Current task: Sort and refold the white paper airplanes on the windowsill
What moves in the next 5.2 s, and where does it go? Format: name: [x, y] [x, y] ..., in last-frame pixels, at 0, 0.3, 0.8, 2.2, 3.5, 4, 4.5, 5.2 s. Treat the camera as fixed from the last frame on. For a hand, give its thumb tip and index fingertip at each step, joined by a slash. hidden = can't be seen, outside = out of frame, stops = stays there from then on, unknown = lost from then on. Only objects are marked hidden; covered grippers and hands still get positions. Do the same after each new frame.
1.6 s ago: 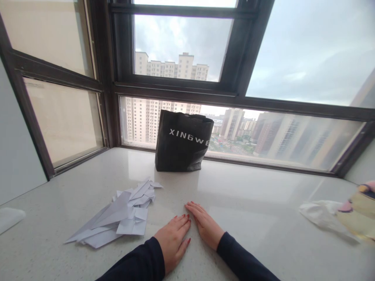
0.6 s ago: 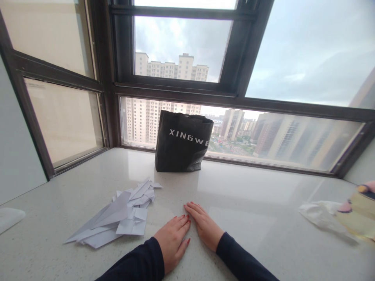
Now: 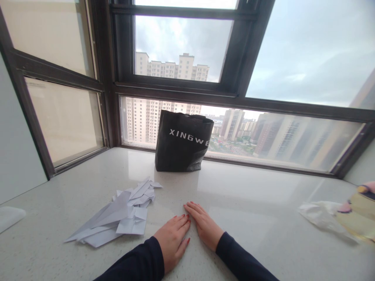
pile of folded white papers: [124, 214] [124, 214] [124, 214] [124, 214] hidden [166, 217] [170, 221] [170, 225]
white paper airplane: [108, 214] [108, 214] [108, 214] [108, 214] hidden hidden hidden [158, 209]
right hand: [197, 223]/[183, 209] [197, 223]/[183, 209] [197, 223]/[183, 208] [198, 224]/[183, 202] [200, 226]/[184, 203] [197, 208]/[189, 198] [194, 211]/[198, 191] [199, 206]/[196, 197]

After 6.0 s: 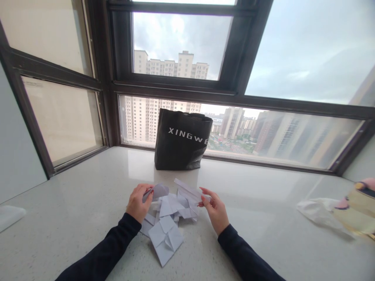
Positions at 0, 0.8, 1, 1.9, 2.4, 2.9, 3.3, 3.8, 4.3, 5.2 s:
pile of folded white papers: [168, 222] [166, 222] [165, 219] [162, 211] [164, 215] stops
folded white paper boat: [189, 191] [184, 195] [195, 188] [195, 186] [190, 189] [189, 193] [192, 189] [190, 190] [191, 190] [203, 192]
white paper airplane: [156, 192] [143, 198] [143, 198] [143, 198] [143, 190] [143, 184] [142, 182] [145, 185] [143, 187] [146, 189]
white triangular paper airplane: hidden hidden hidden hidden hidden [153, 195] [154, 187] [168, 211] stops
left hand: [150, 192]/[153, 189] [188, 246]/[194, 230] [186, 244]/[189, 224] [162, 205]/[169, 195] [143, 190]/[146, 187] [146, 192]/[148, 185] [146, 186]/[144, 175] [141, 187]/[144, 179] [135, 191]/[139, 184] [139, 189]/[143, 186]
right hand: [202, 196]/[200, 189] [199, 198]/[195, 196] [207, 194]/[204, 190] [205, 197]/[202, 189] [202, 195]/[200, 191] [202, 195]/[199, 192] [204, 195]/[201, 189] [204, 195]/[201, 191] [203, 196]/[201, 191] [213, 193]/[211, 191]

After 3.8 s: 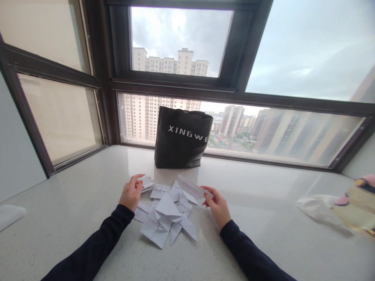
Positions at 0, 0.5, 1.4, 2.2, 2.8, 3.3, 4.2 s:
folded white paper boat: [191, 188] [191, 188] [203, 189] [206, 191] stops
white paper airplane: [145, 183] [143, 186] [147, 187] [143, 184] [138, 189] stops
left hand: [142, 185]/[144, 177] [136, 189]/[139, 182] [140, 188]/[143, 184] [135, 191]/[140, 177] [164, 215]/[179, 201] [176, 219]/[176, 205] [177, 216]/[171, 200]
right hand: [204, 193]/[202, 188] [204, 194]/[201, 189] [214, 191]/[211, 188] [215, 195]/[211, 192] [211, 195]/[205, 191] [201, 200]/[195, 196] [202, 199]/[196, 196]

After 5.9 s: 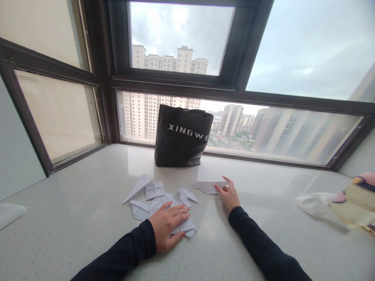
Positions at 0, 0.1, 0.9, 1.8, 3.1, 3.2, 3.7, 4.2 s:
right hand: [216, 185]/[222, 177] [215, 185]/[222, 177] [215, 186]/[216, 179] [218, 185]/[221, 180] [213, 190]/[210, 187] [212, 191]/[208, 187] [211, 190]/[207, 185] [208, 192]/[207, 186]

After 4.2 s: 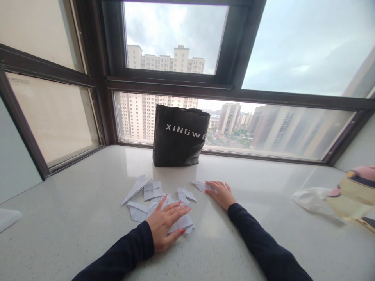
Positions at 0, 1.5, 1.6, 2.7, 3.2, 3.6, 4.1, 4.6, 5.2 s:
folded white paper boat: [138, 212] [141, 195] [133, 193] [193, 173] [207, 184] stops
left hand: [184, 233]/[192, 213] [139, 177]/[135, 187] [134, 171]/[133, 192] [162, 195]/[159, 193] [163, 201]/[162, 197] [163, 203]/[164, 198] [162, 204]/[164, 199] [162, 204]/[164, 200] [173, 216]/[183, 207]
right hand: [207, 190]/[205, 185] [211, 180]/[208, 182] [211, 178]/[207, 181] [202, 175]/[203, 178] [218, 183]/[219, 185] [217, 186]/[218, 187] [218, 185]/[220, 180] [208, 185]/[205, 184] [187, 227]/[186, 220]

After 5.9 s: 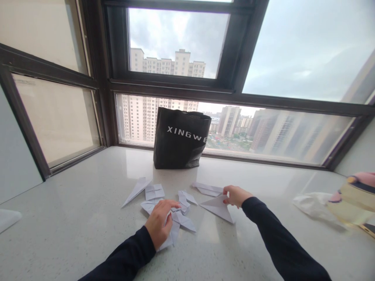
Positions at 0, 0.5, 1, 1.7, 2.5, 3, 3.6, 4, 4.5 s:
white paper airplane: [136, 190] [136, 190] [136, 190] [155, 180] [185, 195] [213, 186] [219, 203] [218, 205] [216, 205]
left hand: [169, 218]/[181, 212] [171, 220]/[182, 219] [169, 218]/[180, 212] [144, 194]/[154, 182] [169, 211]/[182, 205] [160, 218]/[175, 213] [159, 216]/[172, 216] stops
right hand: [226, 203]/[224, 199] [212, 211]/[211, 206] [214, 213]/[211, 207] [216, 203]/[212, 203] [185, 200]/[187, 200] [221, 183]/[220, 181] [227, 199]/[227, 186] [226, 204]/[222, 192] [226, 206]/[220, 200]

